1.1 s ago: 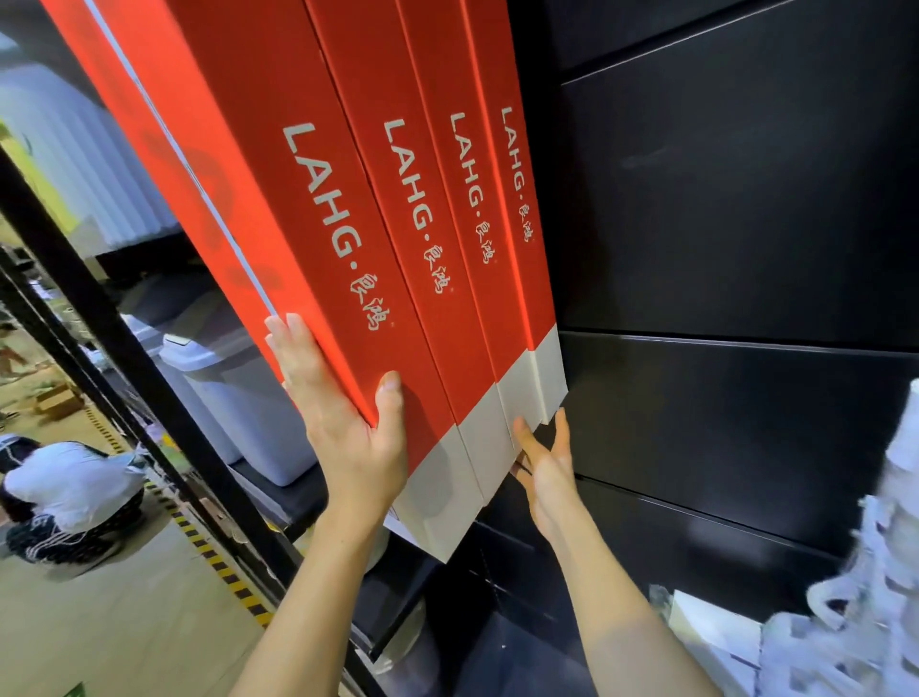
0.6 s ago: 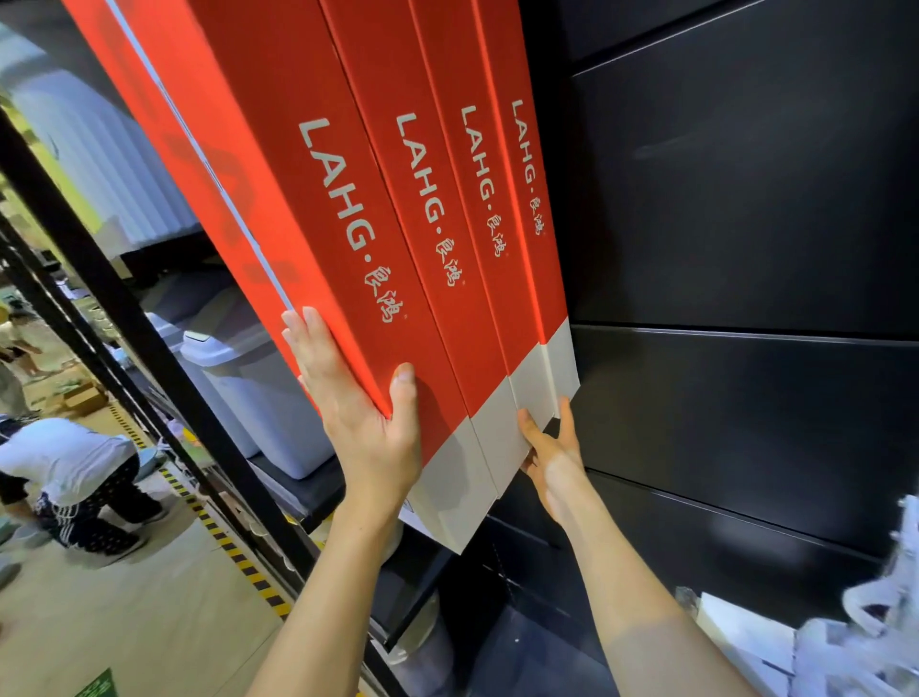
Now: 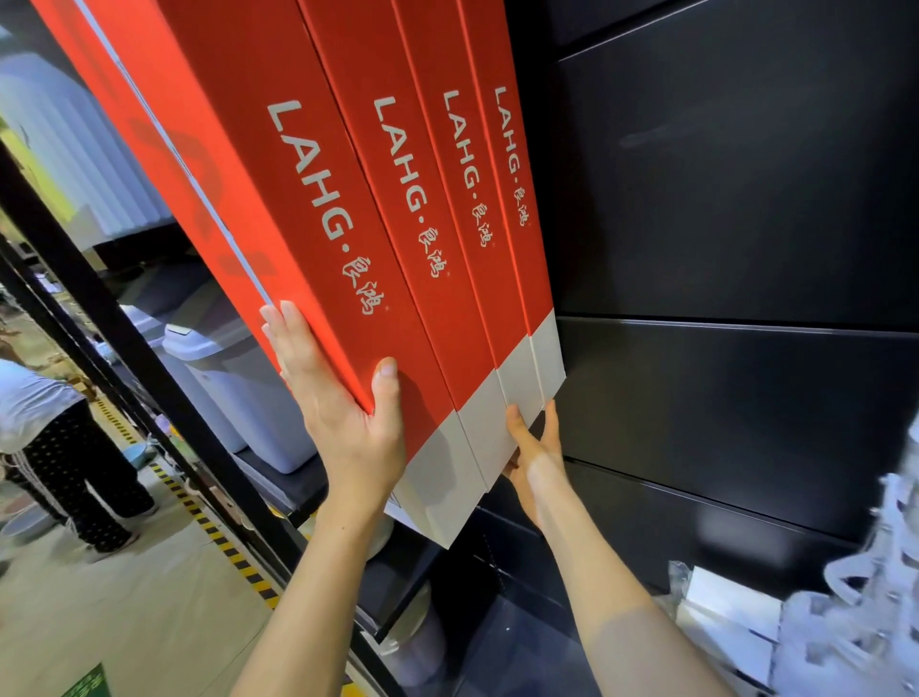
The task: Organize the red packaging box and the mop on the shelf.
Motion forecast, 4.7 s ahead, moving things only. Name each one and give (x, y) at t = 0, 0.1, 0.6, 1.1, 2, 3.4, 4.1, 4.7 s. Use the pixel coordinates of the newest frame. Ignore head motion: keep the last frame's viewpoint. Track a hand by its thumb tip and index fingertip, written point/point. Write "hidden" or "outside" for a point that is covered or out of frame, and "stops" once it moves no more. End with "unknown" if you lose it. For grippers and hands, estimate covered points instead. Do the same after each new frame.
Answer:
red and white LAHG box: (258, 223) (255, 220) (255, 226) (260, 224) (262, 219) (283, 184) hidden hidden
red and white LAHG box: (415, 204) (415, 204) (417, 203) (420, 203) (425, 92) stops
red and white LAHG box: (474, 184) (473, 184) (418, 42) stops
left hand: (376, 351)/(280, 308) (377, 350)/(282, 308) (377, 349)/(277, 302) (375, 351)/(281, 309) (339, 387)/(294, 302) outside outside outside
right hand: (504, 409)/(542, 396) (496, 425)/(527, 414) (462, 466)/(509, 429) (459, 463)/(510, 430) unknown

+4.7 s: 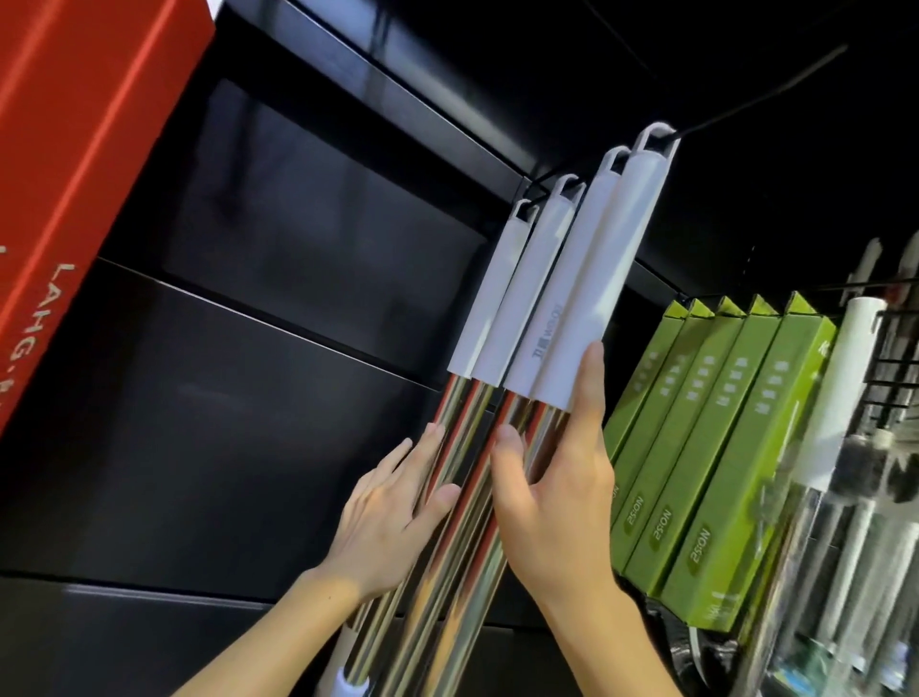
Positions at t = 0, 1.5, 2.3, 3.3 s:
steel mop with white grip: (514, 496) (521, 489) (498, 490) (494, 496)
steel mop with white grip: (478, 481) (486, 479) (461, 471) (463, 476)
left hand: (451, 483)/(446, 422) (487, 478)/(448, 396) (464, 457)/(445, 396) (459, 467)/(441, 406)
right hand: (504, 428)/(595, 348) (509, 425)/(592, 344) (488, 412)/(570, 349) (486, 423)/(559, 363)

